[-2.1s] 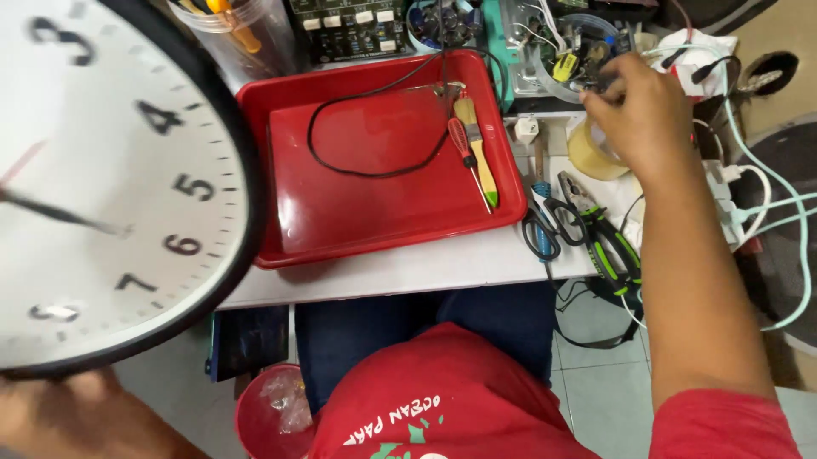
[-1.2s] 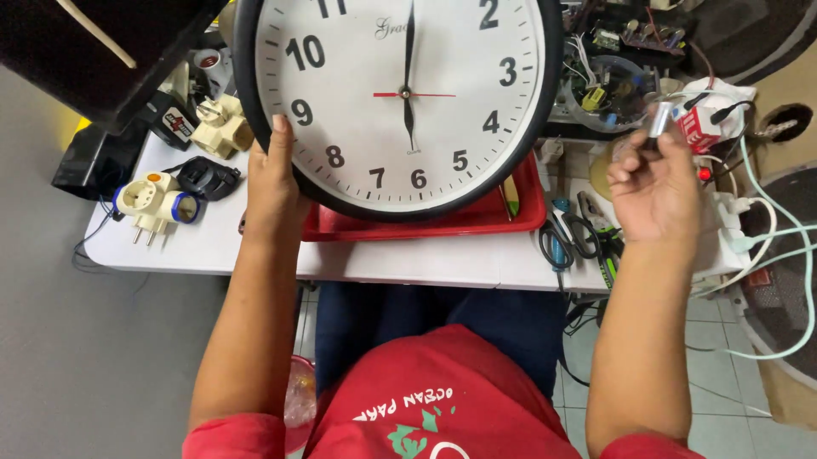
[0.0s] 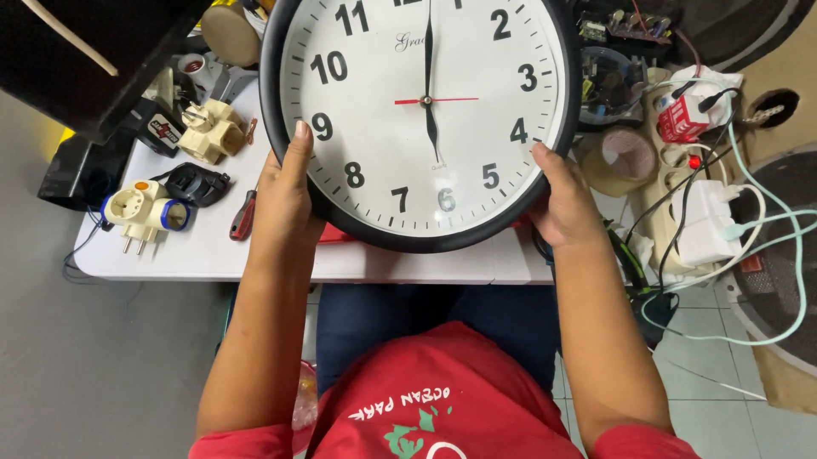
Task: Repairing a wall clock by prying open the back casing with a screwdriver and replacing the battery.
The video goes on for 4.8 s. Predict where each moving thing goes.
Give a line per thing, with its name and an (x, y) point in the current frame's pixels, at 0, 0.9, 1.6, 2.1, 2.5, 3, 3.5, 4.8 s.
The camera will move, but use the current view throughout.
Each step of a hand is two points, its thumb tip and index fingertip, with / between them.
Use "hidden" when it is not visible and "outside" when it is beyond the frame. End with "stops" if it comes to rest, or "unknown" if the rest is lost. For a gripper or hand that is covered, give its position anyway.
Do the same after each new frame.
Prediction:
round black-rimmed wall clock: (423, 97) (465, 88) (358, 186) (407, 154) (429, 165) stops
silver AA battery: hidden hidden hidden hidden (526, 223) (512, 188) (509, 189) (521, 178)
left hand: (304, 110)/(317, 128) (288, 111)/(300, 83) (234, 217)/(293, 175) (252, 141)/(302, 143) (299, 126)/(330, 139) (320, 126)/(335, 146) (341, 142)/(344, 147) (337, 141)/(339, 139)
right hand: (533, 134)/(517, 130) (575, 149)/(572, 132) (404, 272)/(385, 251) (358, 323)/(346, 311) (518, 227)/(517, 215) (513, 194)/(508, 169) (515, 194)/(515, 169) (520, 187)/(526, 170)

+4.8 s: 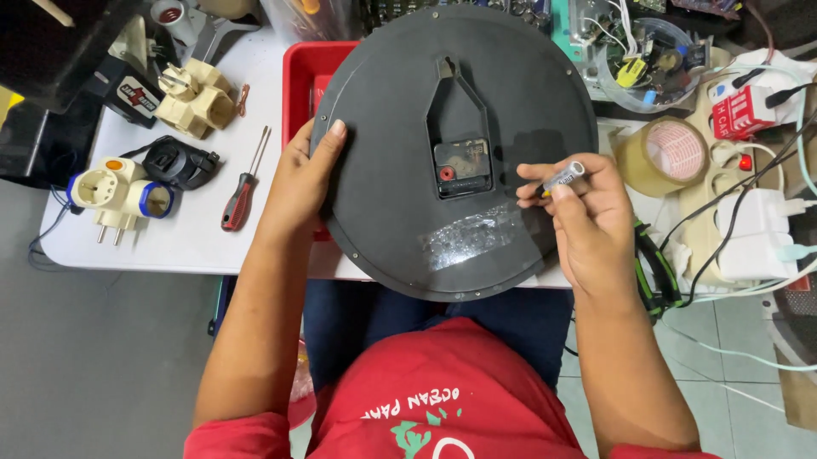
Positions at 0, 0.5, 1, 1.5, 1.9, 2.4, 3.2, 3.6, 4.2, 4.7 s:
round black-rimmed wall clock: (453, 153) (452, 160) (456, 174) stops
silver AA battery: (562, 179) (565, 292) (513, 213) (523, 273) (566, 318) (541, 238) (529, 212) (503, 190) hidden hidden
left hand: (345, 120)/(345, 115) (341, 123)/(346, 114) (348, 132)/(362, 122) (347, 132)/(362, 128) (349, 130)/(362, 127) (350, 131)/(355, 124) stops
right hand: (560, 189)/(568, 169) (551, 291)/(544, 271) (513, 225)/(506, 208) (520, 282)/(519, 268) (559, 316)/(569, 298) (536, 250)/(530, 229) (523, 216)/(526, 198) (504, 199)/(507, 168) (467, 214)/(448, 204) (458, 216)/(446, 203)

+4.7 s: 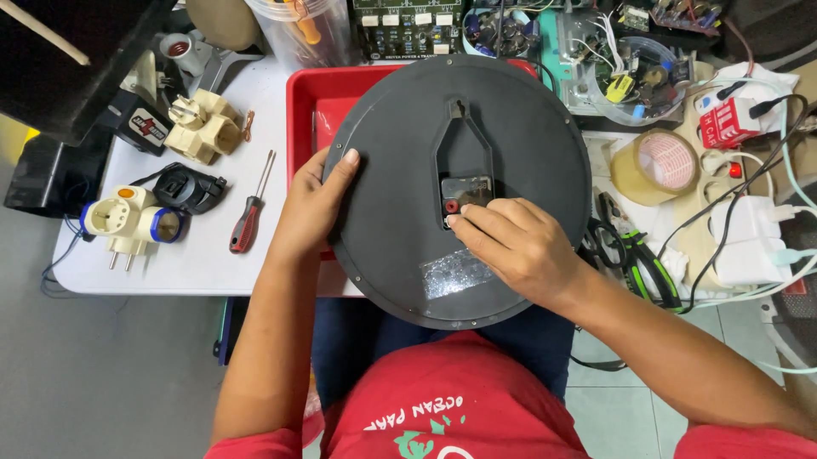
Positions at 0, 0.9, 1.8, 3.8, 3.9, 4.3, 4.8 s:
round black-rimmed wall clock: (457, 191) (458, 191) (468, 153) (435, 61) (429, 63) (444, 49) (442, 51)
left hand: (357, 152)/(359, 149) (357, 152)/(360, 148) (337, 128)/(359, 119) (297, 74)/(317, 73) (292, 77)/(313, 76) (307, 68)/(326, 71) (301, 71)/(322, 77)
right hand: (463, 232)/(450, 220) (464, 227)/(451, 223) (629, 292)/(618, 247) unknown

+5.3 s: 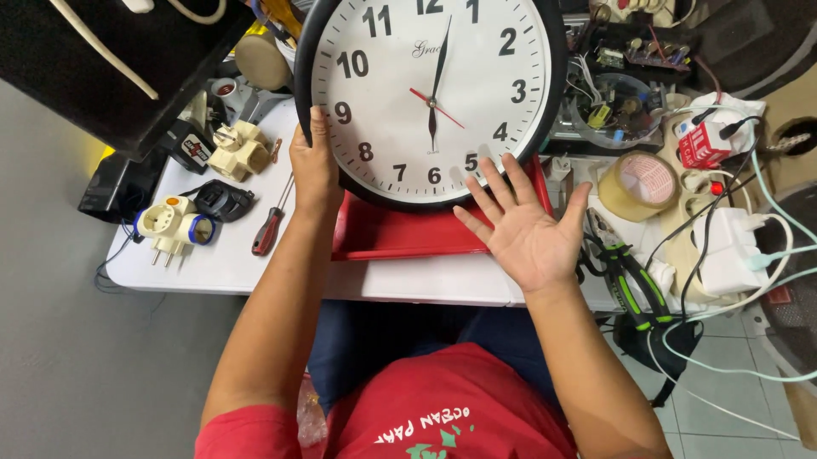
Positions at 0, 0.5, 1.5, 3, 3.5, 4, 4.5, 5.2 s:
round black-rimmed wall clock: (430, 89) (431, 91) (460, 108) (505, 134) (497, 147) (450, 119) (453, 106) (440, 95)
left hand: (313, 110)/(333, 114) (311, 109)/(328, 120) (332, 87)/(350, 103) (349, 52)/(374, 64) (363, 63)/(387, 90) (333, 57)/(353, 64) (308, 50)/(325, 49) (289, 115)/(328, 112)
right hand: (587, 183)/(504, 155) (590, 185)/(507, 154) (621, 107)/(582, 84) (558, 261)/(660, 205) (475, 334)/(618, 273) (489, 268)/(524, 213) (539, 225)/(562, 191) (561, 75)/(571, 60)

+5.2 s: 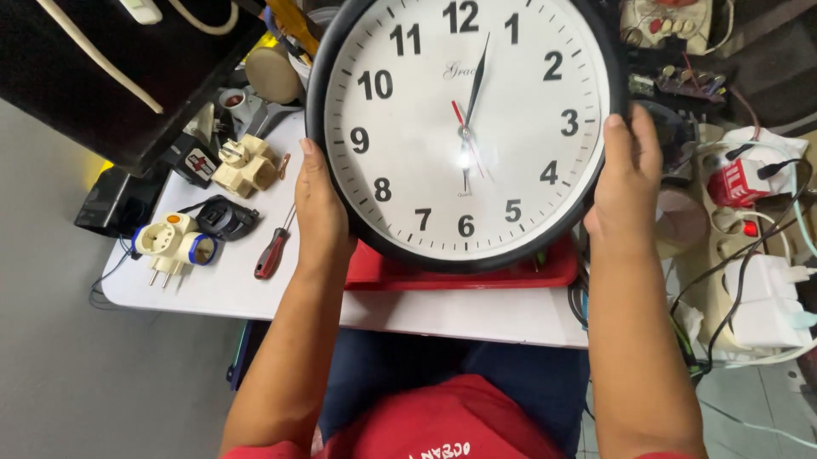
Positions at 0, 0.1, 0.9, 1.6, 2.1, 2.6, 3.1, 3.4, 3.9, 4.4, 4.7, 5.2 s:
round black-rimmed wall clock: (466, 122) (466, 113) (466, 101) (472, 143) (472, 161) (455, 169) (437, 202) (449, 197) (451, 186) (451, 187) (450, 191) (457, 151)
left hand: (301, 140)/(343, 133) (304, 137)/(341, 119) (305, 142)/(331, 115) (374, 243)/(395, 184) (365, 268)/(383, 210) (274, 187)/(320, 144) (233, 163)/(297, 128) (260, 153)/(313, 124) (296, 199)/(324, 179) (289, 210)/(314, 193) (284, 149)/(311, 137) (282, 130)/(305, 125)
right hand: (600, 108)/(610, 90) (620, 104)/(611, 85) (632, 75)/(613, 79) (588, 78)/(570, 76) (568, 100)/(558, 93) (620, 142)/(610, 123) (493, 331)/(450, 286) (457, 335)/(422, 314) (453, 317)/(432, 278) (449, 317)/(426, 283) (450, 317)/(431, 275) (563, 238)/(543, 202)

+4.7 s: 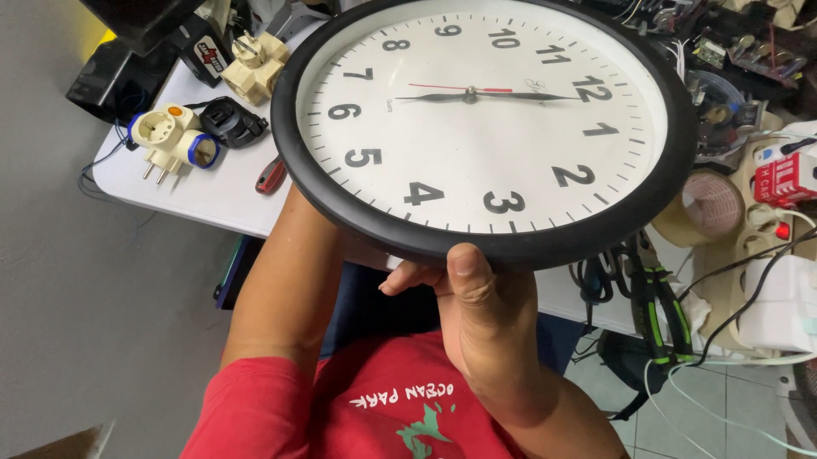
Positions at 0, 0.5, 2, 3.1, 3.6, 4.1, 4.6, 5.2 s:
round black-rimmed wall clock: (480, 124) (496, 80) (513, 45) (516, 46) (517, 47) (517, 48) (520, 48) (528, 68)
left hand: (300, 48)/(333, 44) (301, 22)/(328, 26) (348, 85)/(345, 89) (346, 71)/(339, 76) (343, 66)/(352, 70) (346, 69)/(356, 69) (373, 79)/(385, 67) (391, 109)/(390, 89)
right hand: (461, 247)/(445, 206) (596, 195)/(579, 155) (669, 69)/(647, 62) (674, 69)/(651, 65) (674, 68)/(653, 64) (673, 68)/(652, 67) (671, 69)/(645, 60) (668, 73)/(652, 82)

